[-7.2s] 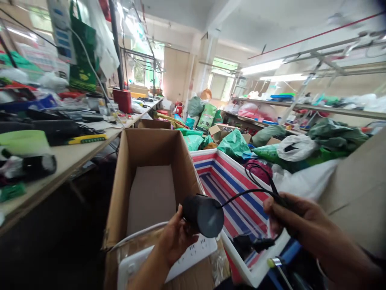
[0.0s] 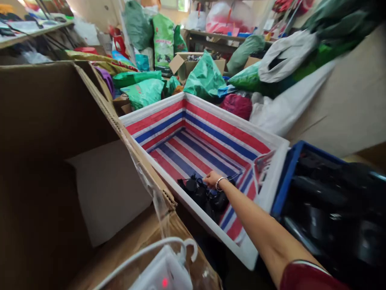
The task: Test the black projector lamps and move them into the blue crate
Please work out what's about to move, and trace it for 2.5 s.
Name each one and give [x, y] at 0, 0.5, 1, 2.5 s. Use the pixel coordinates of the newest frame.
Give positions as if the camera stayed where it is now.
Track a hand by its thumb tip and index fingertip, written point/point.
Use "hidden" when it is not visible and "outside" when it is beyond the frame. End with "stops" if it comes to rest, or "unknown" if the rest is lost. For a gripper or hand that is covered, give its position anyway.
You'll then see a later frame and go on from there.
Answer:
black projector lamp: [194, 189] [194, 196] [194, 229] hidden

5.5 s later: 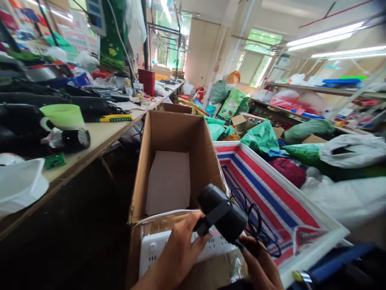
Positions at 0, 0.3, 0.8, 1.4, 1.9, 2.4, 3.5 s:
black projector lamp: [222, 213] [253, 261] outside outside outside outside outside
small yellow-tipped mallet: [305, 283] [305, 283] [305, 283] outside outside hidden outside
left hand: [208, 234]/[209, 223] [229, 289]/[244, 277] unknown
right hand: [246, 247]/[242, 238] outside/[263, 257] outside outside outside unknown

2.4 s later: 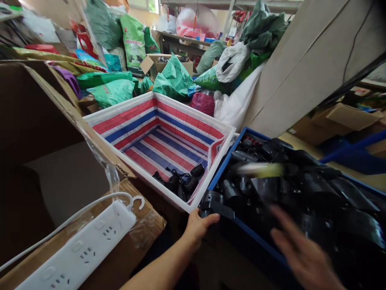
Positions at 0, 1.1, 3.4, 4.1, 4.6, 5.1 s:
black projector lamp: [213, 205] [186, 230] hidden hidden hidden hidden
black projector lamp: hidden hidden [164, 179] [164, 166] [74, 202] outside
left hand: [220, 216]/[213, 210] [167, 226]/[204, 236] unknown

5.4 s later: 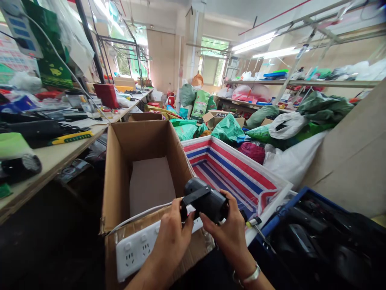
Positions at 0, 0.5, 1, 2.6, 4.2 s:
black projector lamp: [206, 201] [199, 202] [172, 179] [161, 178] [163, 186]
left hand: [191, 209]/[190, 203] [189, 209]/[180, 205] [158, 197]/[149, 191] [155, 190]/[153, 191] [160, 199]/[157, 195]
right hand: [202, 212]/[218, 191] [214, 261]/[213, 239] [211, 213]/[212, 217] unknown

